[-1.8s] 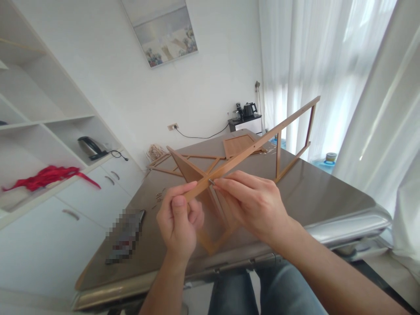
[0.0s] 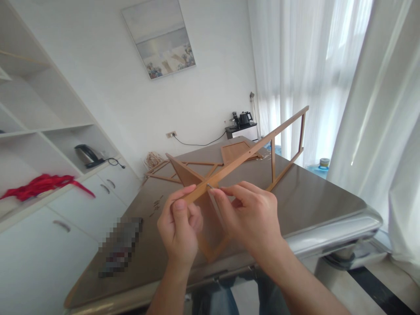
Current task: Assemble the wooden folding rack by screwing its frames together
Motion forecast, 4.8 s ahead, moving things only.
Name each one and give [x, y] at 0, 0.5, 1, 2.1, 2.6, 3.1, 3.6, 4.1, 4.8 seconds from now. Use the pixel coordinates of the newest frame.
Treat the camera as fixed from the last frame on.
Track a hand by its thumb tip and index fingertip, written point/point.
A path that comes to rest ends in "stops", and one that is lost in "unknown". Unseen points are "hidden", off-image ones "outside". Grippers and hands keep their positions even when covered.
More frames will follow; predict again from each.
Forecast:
wooden rack side frame with attached shelf: [242, 159] [241, 159] [240, 159] [241, 159] [240, 163] [235, 175] [236, 171] stops
small metal hex key: [212, 187] [211, 186] [211, 187] [210, 186] [217, 184] [235, 229] [228, 235] [227, 233] [228, 231]
left hand: [180, 197]/[193, 189] [179, 197]/[193, 189] [179, 197]/[192, 188] [180, 198]/[193, 190] [221, 244]/[221, 249] [204, 230]/[202, 236] [194, 225]/[196, 238] stops
right hand: [216, 189]/[219, 197] [216, 189]/[219, 196] [216, 189]/[219, 198] [214, 190]/[219, 199] [226, 189]/[220, 193] [241, 234]/[236, 234] [234, 243]/[229, 242] [240, 237]/[233, 243] [242, 235]/[238, 244]

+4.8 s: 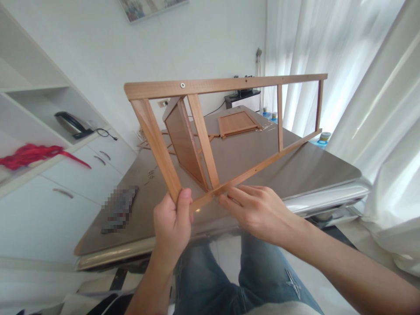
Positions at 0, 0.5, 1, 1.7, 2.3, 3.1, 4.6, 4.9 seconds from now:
wooden rack side frame with attached shelf: [231, 134] [231, 133] [229, 131] [226, 132] [227, 133] [232, 156] [226, 124] [226, 123]
small metal hex key: [219, 196] [218, 197] [216, 194] [220, 196] [220, 197] [226, 196] [192, 150] [192, 150]
left hand: [185, 190]/[188, 205] [187, 191]/[190, 206] [186, 190]/[189, 207] [185, 192]/[189, 209] [184, 192]/[189, 210] [195, 204]/[200, 210] [156, 150]/[174, 155] [156, 151]/[174, 158]
right hand: [233, 199]/[229, 208] [230, 200]/[225, 208] [230, 195]/[230, 203] [223, 199]/[225, 198] [223, 199]/[229, 205] [237, 198]/[225, 198] [213, 148]/[209, 158] [212, 145]/[214, 161]

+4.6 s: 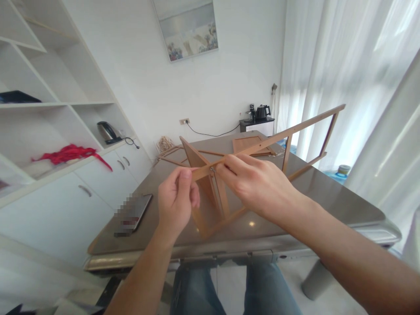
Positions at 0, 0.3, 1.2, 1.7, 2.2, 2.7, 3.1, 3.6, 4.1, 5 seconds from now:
small metal hex key: [214, 171] [214, 171] [217, 171] [216, 172] [215, 171] [215, 171] [216, 171] [215, 171] [215, 170] [232, 214]
left hand: [187, 168]/[198, 173] [187, 168]/[198, 175] [187, 169]/[198, 176] [187, 169]/[198, 178] [187, 170]/[198, 177] [187, 169]/[198, 176] [187, 170]/[198, 177] [187, 170]/[197, 177] [212, 225]/[208, 219] [205, 210]/[204, 213]
right hand: [232, 171]/[228, 179] [232, 169]/[231, 182] [227, 171]/[229, 176] [219, 173]/[228, 175] [217, 174]/[224, 175] [217, 174]/[224, 176] [218, 173]/[225, 176] [218, 172]/[225, 176] [227, 169]/[222, 178] [238, 218]/[230, 217]

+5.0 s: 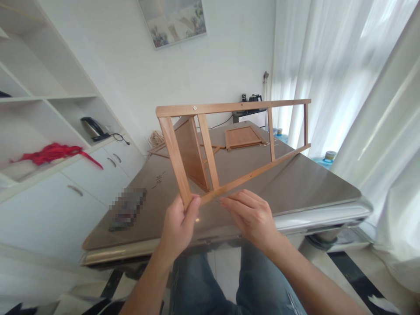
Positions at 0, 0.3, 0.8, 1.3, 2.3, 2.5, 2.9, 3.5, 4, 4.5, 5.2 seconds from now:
wooden rack side frame with attached shelf: [233, 146] [233, 145] [232, 145] [232, 145] [231, 143] [232, 145] [233, 149] [233, 150] [234, 149] [235, 158] [231, 173]
small metal hex key: [222, 200] [220, 196] [217, 196] [215, 194] [216, 198] [218, 201] [220, 203] [219, 204] [219, 204] [218, 210] [215, 215]
left hand: [197, 199]/[195, 202] [196, 198]/[196, 202] [195, 198]/[195, 202] [196, 200]/[195, 204] [195, 202]/[195, 204] [196, 203]/[196, 206] [197, 205]/[197, 207] [198, 207]/[197, 209] [197, 207]/[197, 209] [198, 212]/[198, 215] [196, 218]/[197, 219]
right hand: [227, 204]/[220, 203] [225, 202]/[219, 199] [225, 201]/[218, 199] [223, 198]/[220, 199] [221, 201]/[219, 206] [222, 202]/[222, 202] [222, 205]/[223, 201] [223, 206]/[224, 205] [222, 207]/[224, 207] [221, 212]/[223, 213] [221, 220]/[215, 223]

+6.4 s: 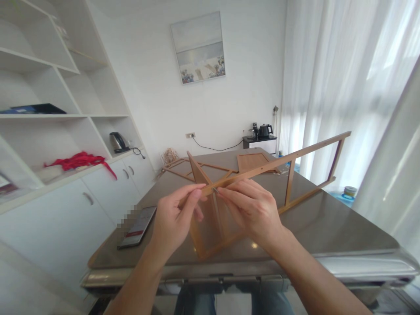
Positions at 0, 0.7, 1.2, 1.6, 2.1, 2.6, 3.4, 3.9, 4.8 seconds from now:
wooden rack side frame with attached shelf: [249, 177] [249, 175] [244, 177] [243, 177] [242, 177] [242, 177] [243, 176] [241, 177] [235, 178]
right hand: [225, 194]/[216, 195] [223, 196]/[215, 200] [221, 195]/[215, 202] [221, 198]/[215, 197] [220, 197]/[215, 198] [218, 198]/[213, 199] [218, 196]/[226, 218] [217, 196]/[227, 218] [216, 197]/[226, 221]

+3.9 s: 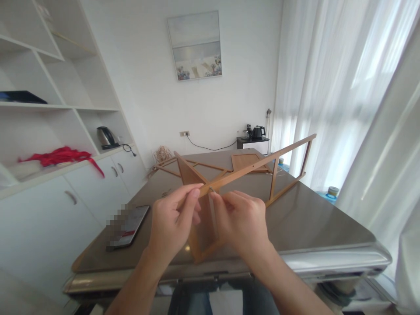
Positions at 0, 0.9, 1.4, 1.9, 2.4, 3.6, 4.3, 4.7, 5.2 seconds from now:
wooden rack side frame with attached shelf: [240, 175] [235, 176] [234, 175] [236, 174] [234, 173] [233, 173] [234, 173] [235, 177] [232, 183]
small metal hex key: [211, 192] [210, 192] [208, 190] [208, 189] [208, 188] [207, 188] [207, 188] [210, 189] [225, 228]
left hand: [197, 190]/[203, 191] [197, 194]/[201, 190] [196, 191]/[200, 188] [197, 190]/[201, 187] [196, 191]/[200, 187] [196, 190]/[200, 187] [196, 194]/[193, 187] [207, 250]/[204, 252] [194, 230]/[194, 240]
right hand: [217, 194]/[226, 216] [215, 195]/[225, 219] [213, 193]/[224, 214] [213, 191]/[226, 213] [212, 192]/[225, 215] [210, 191]/[220, 214] [212, 192]/[217, 211] [215, 194]/[213, 203] [230, 230]/[224, 232]

